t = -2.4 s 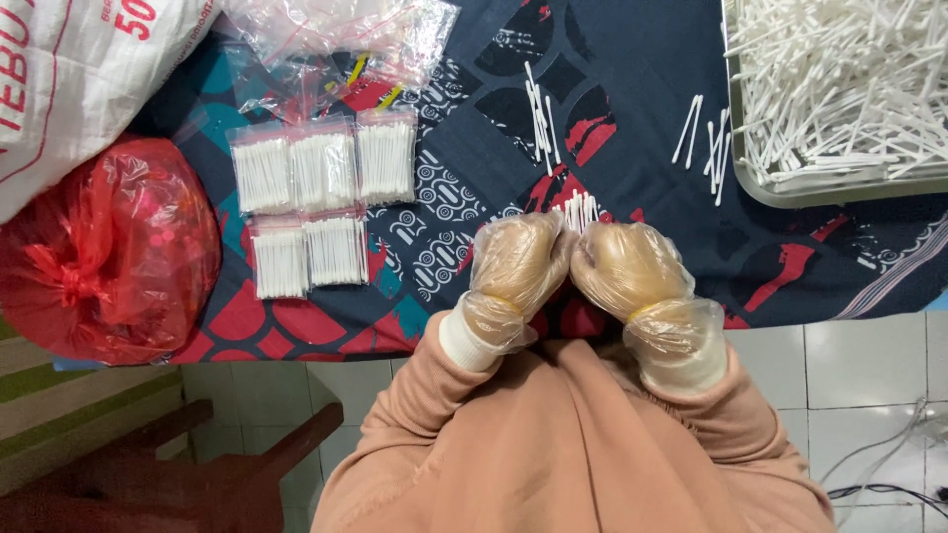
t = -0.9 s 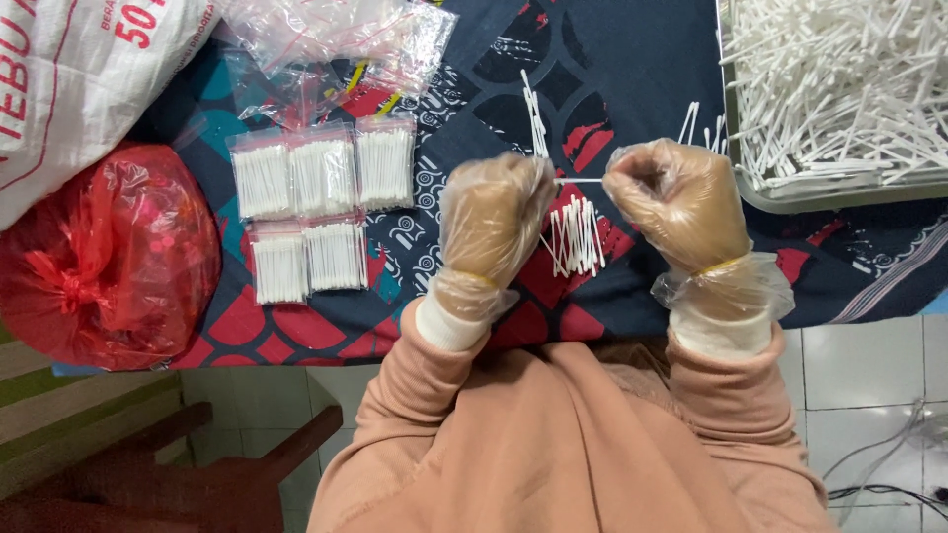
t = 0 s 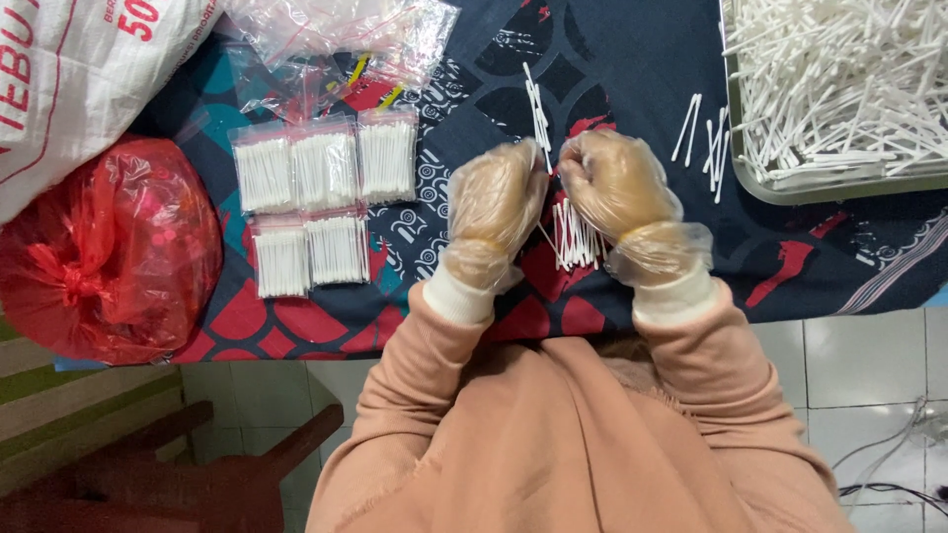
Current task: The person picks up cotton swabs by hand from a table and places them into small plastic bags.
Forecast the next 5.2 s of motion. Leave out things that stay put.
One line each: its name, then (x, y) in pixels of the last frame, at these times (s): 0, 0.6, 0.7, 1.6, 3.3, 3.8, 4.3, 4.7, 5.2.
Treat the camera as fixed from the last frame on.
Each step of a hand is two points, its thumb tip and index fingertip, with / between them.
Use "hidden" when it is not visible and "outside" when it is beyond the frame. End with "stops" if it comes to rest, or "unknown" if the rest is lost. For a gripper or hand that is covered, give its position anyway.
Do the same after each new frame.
white cotton swab: (544, 144) (560, 149) (564, 152) hidden hidden hidden hidden hidden hidden
small clear zip bag: (391, 65) (391, 65) (391, 65) (391, 65) (436, 43) (425, 26) (513, 101) (568, 153) outside
small clear zip bag: hidden hidden hidden hidden hidden hidden (421, 33) (421, 33) (447, 38)
left hand: (548, 169)/(535, 172) (543, 152)/(542, 140) (545, 153)/(543, 144) (533, 240)/(515, 259) (413, 62)/(399, 43) (423, 59)/(414, 43) (489, 118)/(466, 55) (526, 157)/(519, 129) (445, 67)/(440, 66)
right hand: (563, 165)/(561, 162) (568, 172)/(596, 163) (574, 172)/(598, 174) (584, 218)/(594, 231) (486, 88)/(495, 96) (464, 54)/(464, 61) (574, 91)/(575, 81) (615, 139)/(618, 131) (574, 2)/outside

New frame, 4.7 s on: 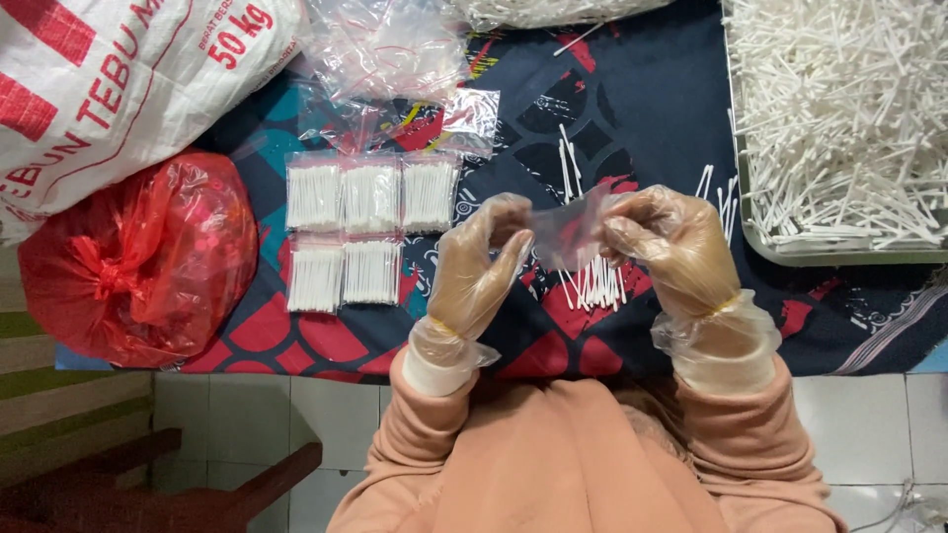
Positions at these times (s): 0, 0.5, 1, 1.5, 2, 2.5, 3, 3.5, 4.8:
small clear zip bag: (569, 231) (536, 98) (531, 81) stops
small clear zip bag: (455, 120) (471, 123) (479, 124) (479, 129) (565, 237) (641, 267) (608, 278) (593, 271) (620, 300)
left hand: (533, 230)/(528, 206) (467, 146)/(463, 144) (468, 160)/(456, 154) (464, 140)/(457, 132) (585, 269)/(577, 258) (624, 311)/(620, 302) (600, 304)/(609, 304) (614, 304)/(615, 316) (602, 319)/(601, 326)
right hand: (608, 222)/(612, 216) (580, 107)/(575, 98) (508, 151)/(510, 127) (516, 149)/(512, 148) (614, 273)/(601, 264) (604, 306)/(606, 313) (607, 313)/(609, 311) (610, 308)/(602, 305) (647, 295)/(636, 302)

